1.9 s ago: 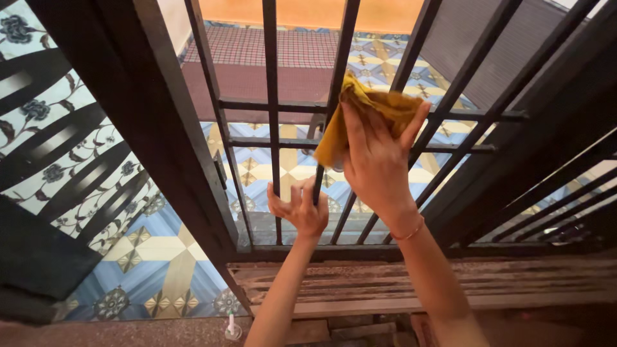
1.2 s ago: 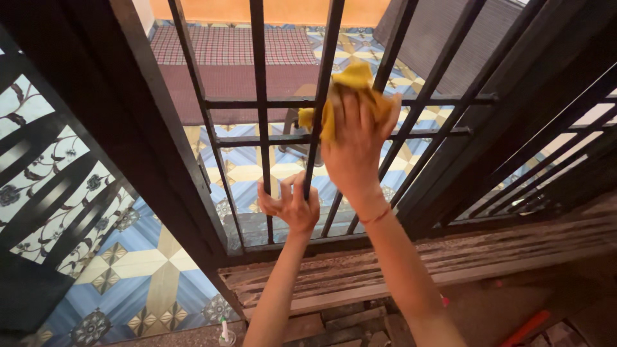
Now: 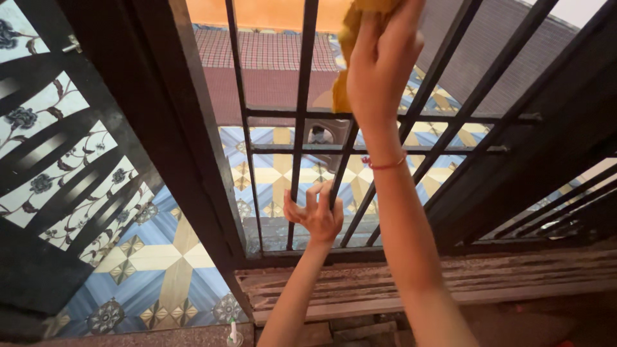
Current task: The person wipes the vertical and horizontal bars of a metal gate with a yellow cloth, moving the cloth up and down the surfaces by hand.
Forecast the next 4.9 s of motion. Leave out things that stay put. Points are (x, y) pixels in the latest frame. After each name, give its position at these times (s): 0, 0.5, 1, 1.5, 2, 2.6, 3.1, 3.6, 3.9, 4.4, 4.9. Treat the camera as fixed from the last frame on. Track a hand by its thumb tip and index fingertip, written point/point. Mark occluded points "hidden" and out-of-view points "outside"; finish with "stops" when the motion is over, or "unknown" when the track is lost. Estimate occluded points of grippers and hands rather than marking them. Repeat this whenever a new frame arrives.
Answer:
yellow cloth: (355, 29) (361, 61) (373, 70) (358, 96) (349, 39) (426, 124) (336, 106) (338, 110) (339, 110) (332, 110) (296, 111)
right hand: (369, 12)/(386, 0) (356, 74)/(390, 46) (378, 68)/(360, 78) (344, 104)/(388, 70) (375, 0)/(380, 8) (465, 138)/(449, 106) (297, 123)/(320, 85) (325, 106)/(316, 98) (325, 118)/(316, 91) (327, 113)/(318, 83) (273, 106)/(311, 64)

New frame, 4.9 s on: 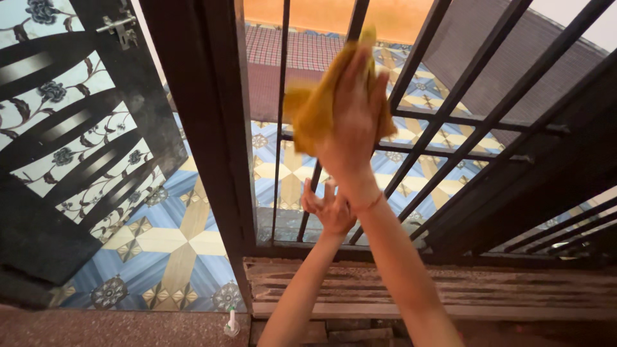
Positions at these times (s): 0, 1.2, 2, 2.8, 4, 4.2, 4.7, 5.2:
yellow cloth: (333, 98) (324, 64) (339, 83) (294, 120) (271, 52) (273, 70) (282, 123) (263, 107)
left hand: (358, 189)/(346, 180) (354, 192)/(352, 179) (364, 196)/(342, 182) (356, 197)/(343, 178) (357, 215)/(356, 193) (329, 236)/(333, 215) (226, 172)/(186, 151) (241, 174)/(207, 153)
right hand: (310, 93)/(353, 54) (321, 56)/(338, 27) (316, 92)/(300, 68) (272, 115)/(280, 85) (277, 72)/(282, 33) (269, 78)/(246, 49) (250, 126)/(235, 97) (271, 117)/(279, 96)

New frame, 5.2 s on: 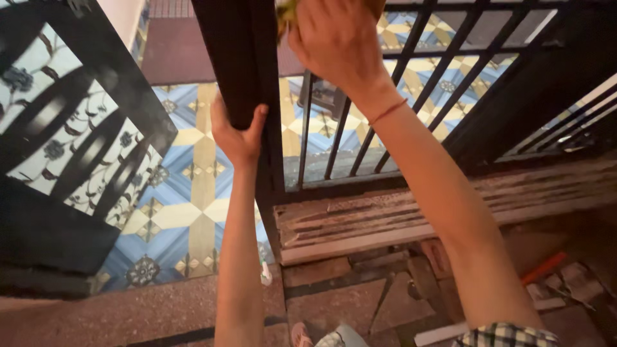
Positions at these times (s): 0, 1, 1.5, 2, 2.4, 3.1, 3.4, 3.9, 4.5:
yellow cloth: (287, 13) (303, 179) (302, 137) (312, 43) (293, 121) (303, 209) (291, 186) (290, 169) (291, 169)
right hand: (297, 24)/outside (295, 192)/(293, 176) (297, 149)/(298, 131) (317, 19)/(322, 14) (297, 124)/(300, 113) (321, 206)/(321, 186) (294, 184)/(300, 173) (294, 170)/(285, 168) (295, 169)/(279, 171)

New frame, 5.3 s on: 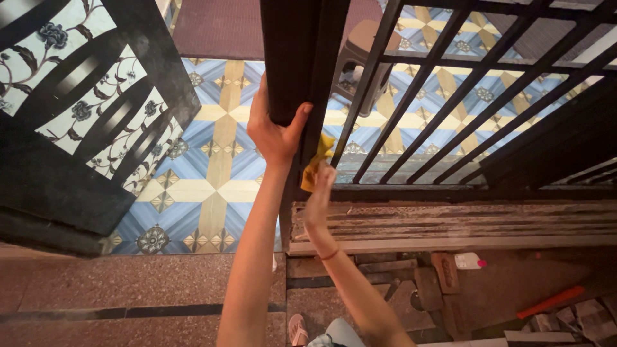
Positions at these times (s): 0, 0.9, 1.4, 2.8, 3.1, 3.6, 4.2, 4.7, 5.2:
yellow cloth: (318, 161) (328, 144) (320, 160) (353, 13) outside outside (325, 16) (320, 63) (316, 135)
left hand: (312, 102)/(268, 70) (312, 102)/(267, 71) (308, 102)/(265, 72) (282, 103)/(264, 74) (276, 103)/(263, 75) (272, 105)/(265, 73) (273, 101)/(264, 72) (271, 105)/(262, 75) (271, 107)/(264, 75)
right hand: (327, 170)/(319, 158) (336, 166)/(325, 142) (330, 173)/(317, 162) (339, 51)/(328, 35) (330, 38)/(329, 13) (328, 6)/outside (320, 35)/outside (316, 76)/(344, 36) (308, 140)/(323, 115)

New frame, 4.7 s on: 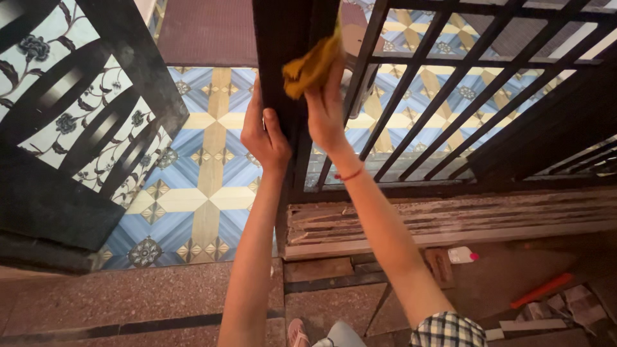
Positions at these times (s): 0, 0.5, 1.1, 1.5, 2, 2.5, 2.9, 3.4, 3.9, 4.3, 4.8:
yellow cloth: (312, 66) (309, 136) (307, 156) (304, 21) (314, 61) (311, 142) (305, 166) (304, 177) (319, 80) (318, 61) (316, 34)
right hand: (309, 78)/(334, 40) (301, 141)/(316, 116) (306, 158)/(310, 136) (323, 28)/outside (314, 68)/(336, 29) (302, 152)/(318, 123) (298, 179)/(305, 164) (298, 190)/(301, 183) (310, 96)/(315, 77) outside (315, 51)/(321, 24)

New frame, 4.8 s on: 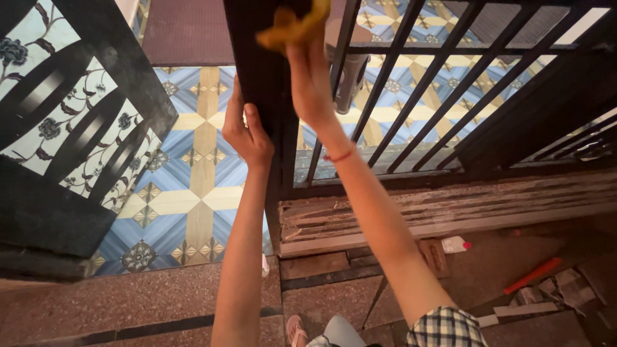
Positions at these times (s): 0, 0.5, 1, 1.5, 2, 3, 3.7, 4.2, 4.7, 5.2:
yellow cloth: (294, 27) (303, 117) (295, 167) (287, 177) (290, 32) (296, 141) (291, 163) outside (285, 80) (297, 130)
right hand: (295, 44)/(299, 17) (290, 135)/(292, 117) (286, 184)/(289, 172) (280, 193)/(289, 167) (291, 47)/(290, 20) (286, 154)/(286, 147) (286, 165)/(285, 161) outside unknown

